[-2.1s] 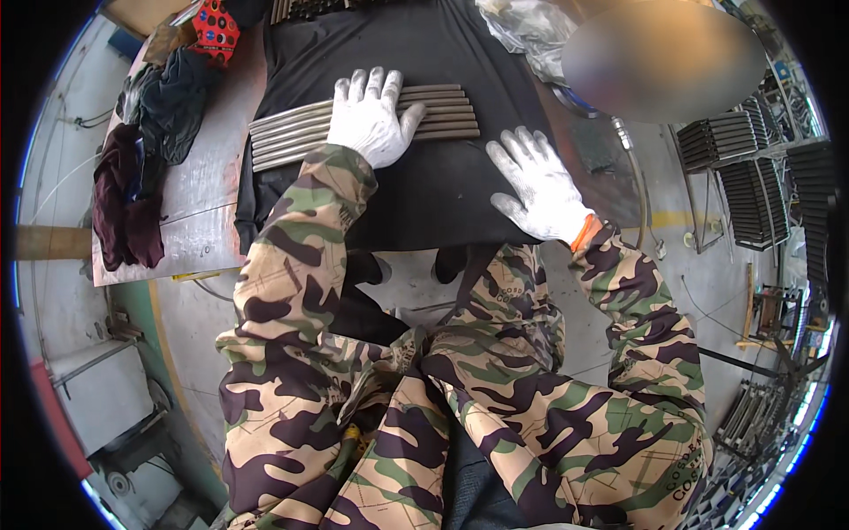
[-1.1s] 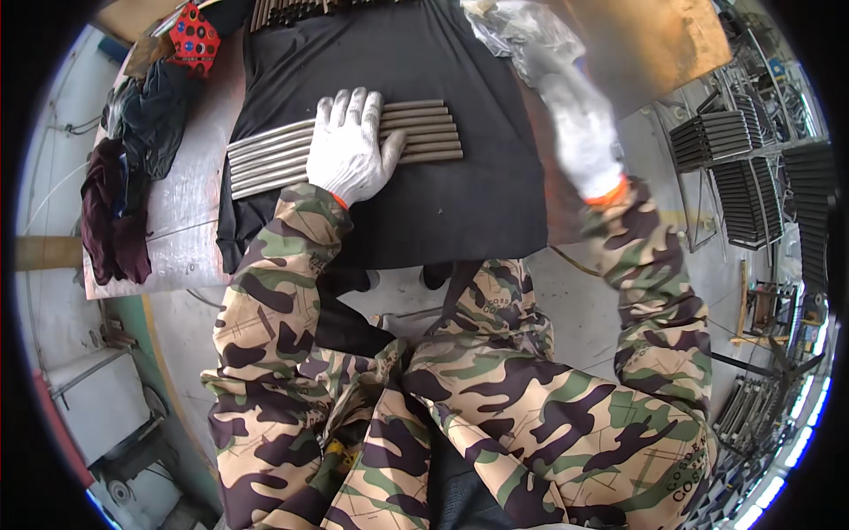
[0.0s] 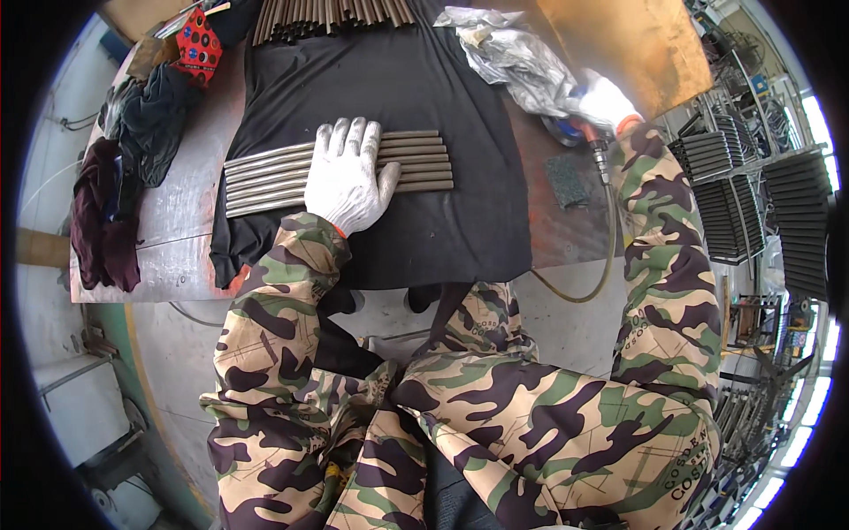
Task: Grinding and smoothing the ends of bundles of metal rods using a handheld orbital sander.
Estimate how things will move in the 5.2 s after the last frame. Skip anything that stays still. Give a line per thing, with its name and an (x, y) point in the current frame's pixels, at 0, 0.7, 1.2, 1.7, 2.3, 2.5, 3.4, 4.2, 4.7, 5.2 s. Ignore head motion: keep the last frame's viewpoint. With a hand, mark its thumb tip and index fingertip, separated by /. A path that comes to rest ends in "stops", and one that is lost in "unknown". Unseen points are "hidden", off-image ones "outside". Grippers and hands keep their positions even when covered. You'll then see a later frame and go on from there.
bundle of metal rods: (340, 170) (325, 172) (335, 161) (350, 161) (345, 165) (351, 164) (355, 165) (362, 161) (341, 170) (362, 158)
blue and orange orbital sander: (574, 126) (556, 108) (435, 148) (442, 150) (425, 139) (417, 154) (421, 159) (439, 147) (416, 156) (450, 141)
left hand: (388, 164)/(372, 123) (390, 160)/(372, 121) (371, 143)/(350, 108) (370, 146)/(353, 111) (346, 150)/(324, 116) (350, 153)/(330, 118) (352, 145)/(331, 115) (358, 131)/(336, 101) (335, 138)/(312, 114) (378, 136)/(364, 101)
right hand: (558, 101)/(577, 76) (555, 93)/(553, 81) (425, 130)/(435, 110) (428, 123)/(437, 104) (411, 118)/(413, 101) (412, 127)/(413, 113) (414, 138)/(417, 120) (431, 125)/(434, 110) (408, 142)/(409, 124) (446, 123)/(448, 107)

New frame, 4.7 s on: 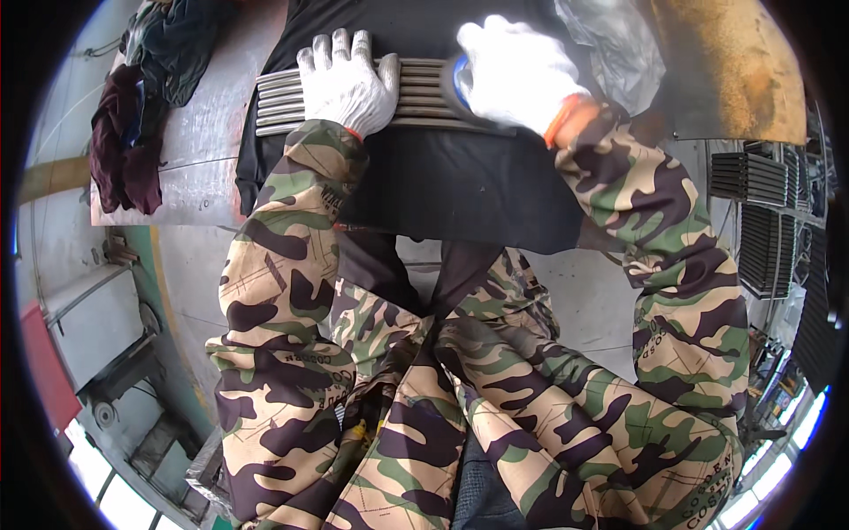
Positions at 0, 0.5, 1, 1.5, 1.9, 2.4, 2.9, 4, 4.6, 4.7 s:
bundle of metal rods: (390, 93) (415, 81) (410, 79) (409, 84) (407, 83) (392, 83) (408, 83) stops
blue and orange orbital sander: (478, 86) (516, 77) (526, 85) (524, 91) (514, 84) (508, 95) (513, 72) (508, 69) (507, 78) (504, 80)
left hand: (387, 58)/(363, 32) (436, 59)/(424, 21) (439, 50)/(422, 15) (431, 54)/(416, 21) (426, 57)/(412, 24) (415, 59)/(396, 29) (426, 53)/(406, 25) (422, 58)/(400, 25) (420, 64)/(401, 28) (417, 64)/(399, 30)
right hand: (471, 69)/(474, 51) (515, 56)/(519, 39) (523, 56)/(534, 42) (524, 62)/(532, 46) (511, 53)/(526, 43) (498, 66)/(507, 48) (502, 55)/(514, 38) (499, 48)/(512, 35) (504, 50)/(517, 39) (502, 58)/(514, 48)

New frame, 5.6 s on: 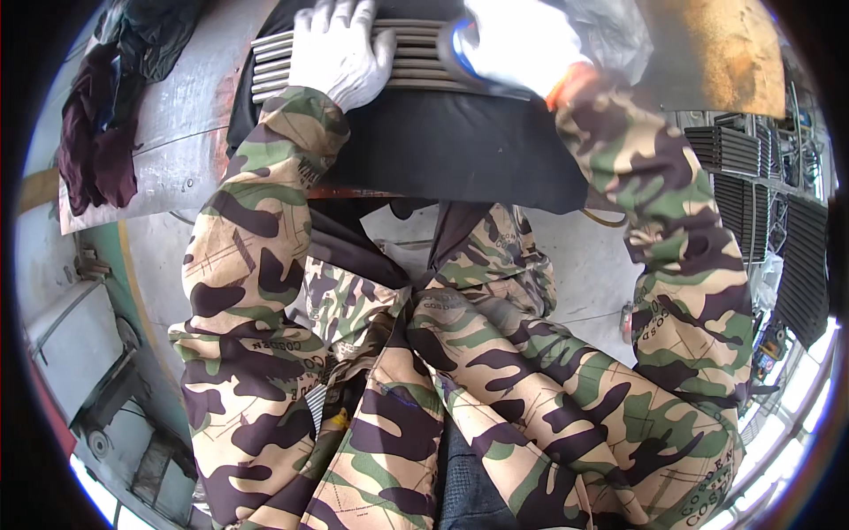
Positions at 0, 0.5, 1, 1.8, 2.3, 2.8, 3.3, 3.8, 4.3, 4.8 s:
bundle of metal rods: (390, 54) (395, 43) (396, 47) (396, 48) (395, 47) (404, 40) (398, 32) (397, 31) (391, 31) (393, 45)
blue and orange orbital sander: (476, 50) (476, 30) (462, 38) (491, 51) (509, 46) (510, 43) (511, 39) (507, 35) (487, 40) (474, 31)
left hand: (388, 28)/outside (386, 10)/outside (392, 12)/outside (386, 18)/outside (376, 19)/outside (407, 29)/outside (385, 5)/outside (389, 2)/outside (391, 1)/outside (392, 19)/outside
right hand: (471, 22)/(484, 11) (472, 2)/outside (462, 2)/outside (497, 23)/(508, 12) (510, 24)/(521, 16) (508, 22)/(517, 10) (511, 12)/(524, 2) (509, 4)/outside (491, 9)/outside (471, 21)/(475, 3)

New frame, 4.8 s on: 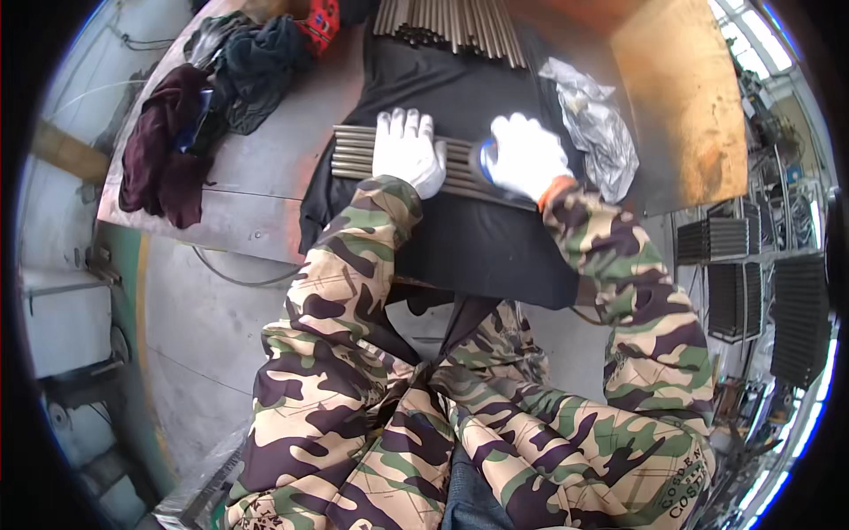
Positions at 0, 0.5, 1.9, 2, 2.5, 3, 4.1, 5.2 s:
bundle of metal rods: (436, 164) (439, 161) (446, 175) (433, 178) (435, 185) (426, 188) (434, 183) (440, 178)
blue and orange orbital sander: (497, 162) (498, 155) (524, 192) (513, 179) (501, 197) (478, 170) (482, 189) (493, 184)
left hand: (438, 142)/(424, 114) (412, 132)/(393, 103) (401, 145)/(390, 113) (399, 152)/(389, 119) (399, 157)/(387, 136) (399, 161)/(388, 131) (408, 155)/(395, 127) (410, 145)/(399, 115)
right hand: (496, 153)/(500, 138) (494, 146)/(501, 131) (517, 170)/(525, 156) (517, 166)/(522, 151) (505, 177)/(508, 163) (480, 156)/(486, 144) (482, 175)/(486, 160) (493, 159)/(501, 147)

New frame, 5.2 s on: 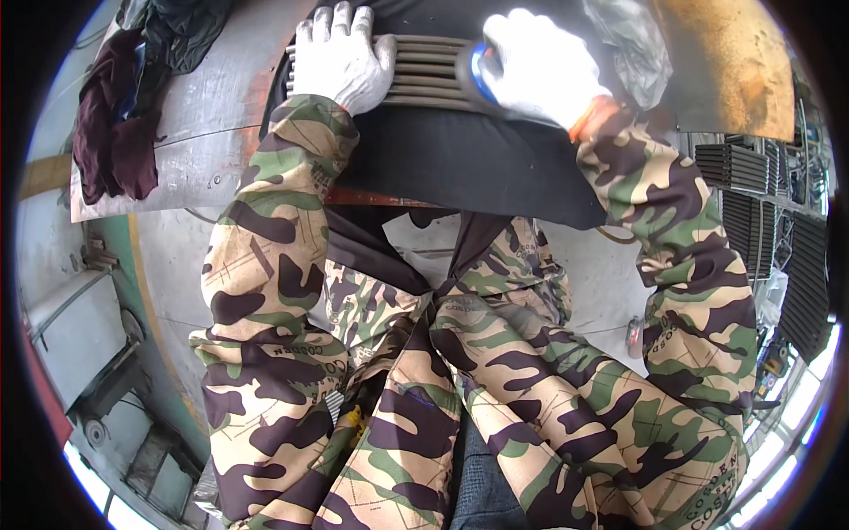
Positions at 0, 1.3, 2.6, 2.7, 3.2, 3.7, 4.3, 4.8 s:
bundle of metal rods: (424, 73) (429, 83) (405, 78) (434, 76) (421, 77) (420, 76) (373, 60) (373, 60)
blue and orange orbital sander: (494, 74) (489, 84) (459, 82) (482, 73) (472, 58) (478, 67) (513, 34) (491, 29)
left hand: (381, 39)/(363, 7) (382, 58)/(363, 31) (369, 50)/(348, 24) (380, 48)/(357, 23) (381, 50)/(364, 20) (384, 50)/(365, 21) (438, 125)/(438, 92) (521, 113)/(540, 103)
right hand: (491, 43)/(500, 29) (487, 56)/(496, 42) (458, 56)/(464, 37) (464, 47)/(471, 29) (465, 39)/(475, 26) (469, 49)/(471, 28) (502, 12)/outside (495, 5)/outside

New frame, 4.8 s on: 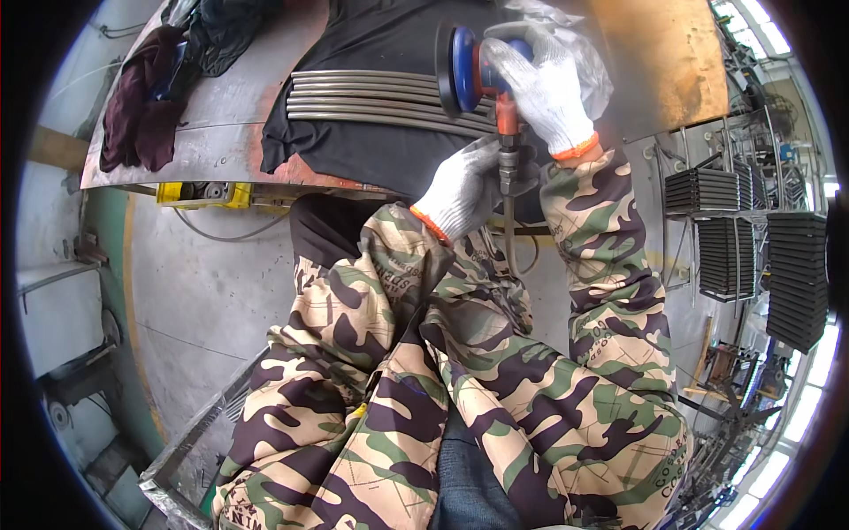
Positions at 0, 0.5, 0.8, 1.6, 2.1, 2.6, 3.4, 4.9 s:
blue and orange orbital sander: (480, 72) (488, 64) (493, 64) (499, 61) (490, 63) (489, 64) (426, 72) (403, 82)
left hand: (499, 142)/(516, 135) (488, 132)/(506, 131) (491, 133)/(509, 129) (480, 128)/(511, 134) (474, 128)/(512, 135) (472, 132)/(510, 137) (469, 127)/(496, 122) (456, 139)/(483, 130)
right hand: (486, 52)/(493, 39) (503, 48)/(507, 35) (505, 50)/(507, 36) (509, 41)/(507, 31) (505, 41)/(500, 35) (507, 44)/(503, 37) (430, 46)/(443, 40) (405, 55)/(417, 50)

